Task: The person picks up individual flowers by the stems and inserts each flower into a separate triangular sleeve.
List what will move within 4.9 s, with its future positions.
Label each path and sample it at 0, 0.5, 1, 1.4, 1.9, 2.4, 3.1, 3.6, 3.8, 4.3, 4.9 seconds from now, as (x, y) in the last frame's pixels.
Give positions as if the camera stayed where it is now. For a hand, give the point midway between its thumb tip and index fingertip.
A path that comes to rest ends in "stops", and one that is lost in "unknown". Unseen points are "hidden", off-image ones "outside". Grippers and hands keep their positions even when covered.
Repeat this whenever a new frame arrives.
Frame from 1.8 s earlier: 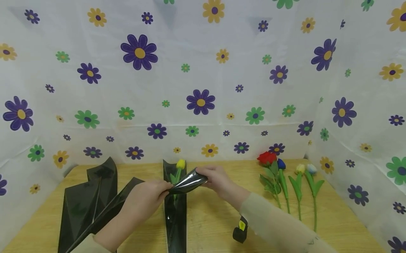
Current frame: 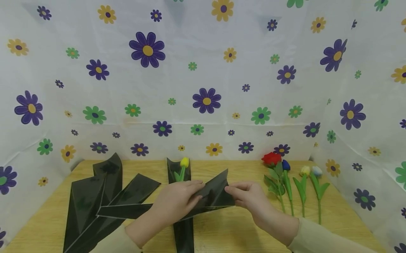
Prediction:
black triangular flower sleeve: (188, 205) (171, 210) (166, 212) (178, 221) (178, 222) (178, 221) (180, 216) (181, 218) (180, 222) (178, 225) (178, 226)
left hand: (198, 187) (215, 185) (215, 188) (210, 184) (206, 183) (206, 183) (206, 183) (207, 185) (206, 185) stops
right hand: (217, 184) (215, 188) (215, 189) (216, 189) (220, 194) (221, 196) (222, 198) (222, 198) (222, 199) (235, 194) (260, 182)

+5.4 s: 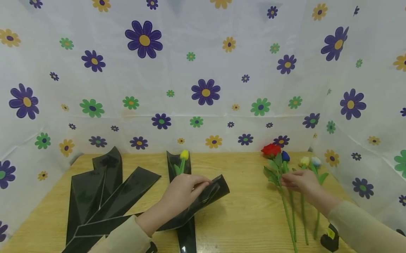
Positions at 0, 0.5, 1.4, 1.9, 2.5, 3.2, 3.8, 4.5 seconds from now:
red rose with stem: (278, 176) (278, 176) (277, 175) (278, 175) (277, 170) (279, 150) (283, 141) (283, 141)
right hand: (271, 173) (273, 181) (267, 185) (269, 181) (268, 172) (266, 153) (269, 143) (265, 147)

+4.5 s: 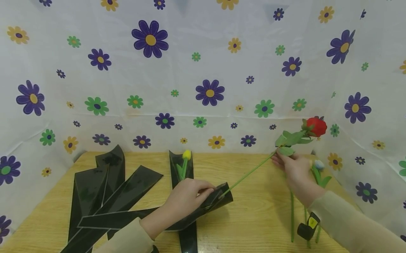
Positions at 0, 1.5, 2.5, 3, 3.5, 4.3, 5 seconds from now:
black triangular flower sleeve: (179, 221) (179, 222) (180, 221) (176, 214) (163, 210) (159, 205) (160, 205)
red rose with stem: (287, 143) (272, 151) (254, 167) (246, 173) (243, 177) (241, 180) (241, 181)
left hand: (208, 186) (210, 182) (213, 180) (213, 180) (213, 180) (207, 171) (208, 172)
right hand: (268, 149) (246, 160) (229, 173) (221, 178) (218, 182) (230, 184) (265, 169)

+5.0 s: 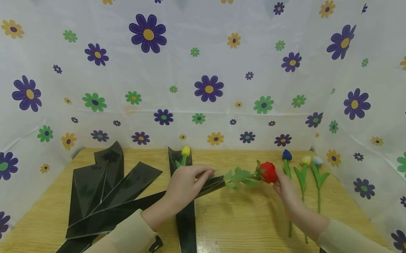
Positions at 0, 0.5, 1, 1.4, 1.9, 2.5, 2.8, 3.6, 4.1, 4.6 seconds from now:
black triangular flower sleeve: (159, 201) (156, 200) (157, 199) (158, 199) (158, 201) (160, 203) (160, 203) (162, 200) (163, 197) (165, 196)
red rose with stem: (240, 178) (236, 177) (240, 173) (241, 180) (236, 179) (228, 181) (224, 181) (217, 181) (216, 182) (214, 185)
left hand: (207, 168) (205, 169) (205, 165) (206, 167) (206, 169) (209, 170) (209, 169) (212, 169) (213, 168) (215, 167)
right hand: (264, 165) (265, 163) (267, 162) (265, 162) (261, 163) (250, 166) (247, 167) (230, 171) (224, 174) (219, 177)

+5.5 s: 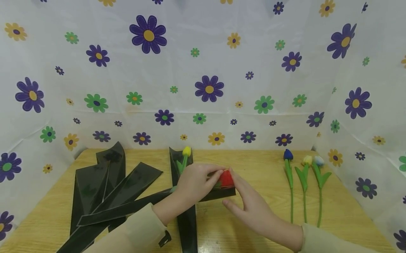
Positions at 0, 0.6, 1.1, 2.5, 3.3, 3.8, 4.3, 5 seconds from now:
black triangular flower sleeve: (166, 197) (167, 196) (166, 194) (175, 197) (186, 197) (189, 205) (195, 202) (205, 198)
red rose with stem: (215, 185) (215, 183) (216, 180) (211, 181) (209, 176) (214, 177) (214, 164) (208, 161)
left hand: (217, 167) (217, 166) (219, 163) (208, 165) (187, 178) (193, 183) (196, 172) (193, 171)
right hand: (217, 178) (221, 174) (216, 179) (210, 179) (215, 174) (214, 175) (207, 185) (209, 174)

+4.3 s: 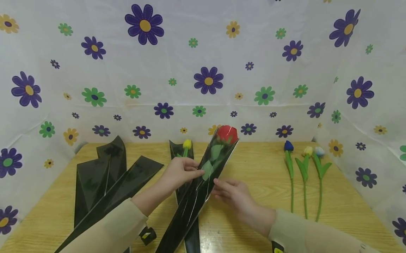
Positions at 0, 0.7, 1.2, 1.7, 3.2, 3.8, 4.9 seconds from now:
black triangular flower sleeve: (196, 195) (206, 191) (209, 192) (207, 193) (200, 193) stops
red rose with stem: (214, 157) (208, 154) (205, 156) (203, 159) (200, 161) stops
left hand: (196, 166) (194, 164) (193, 165) (192, 165) (179, 166) (158, 163) (135, 175)
right hand: (207, 178) (209, 167) (211, 165) (211, 166) (216, 170) (214, 165) (203, 169)

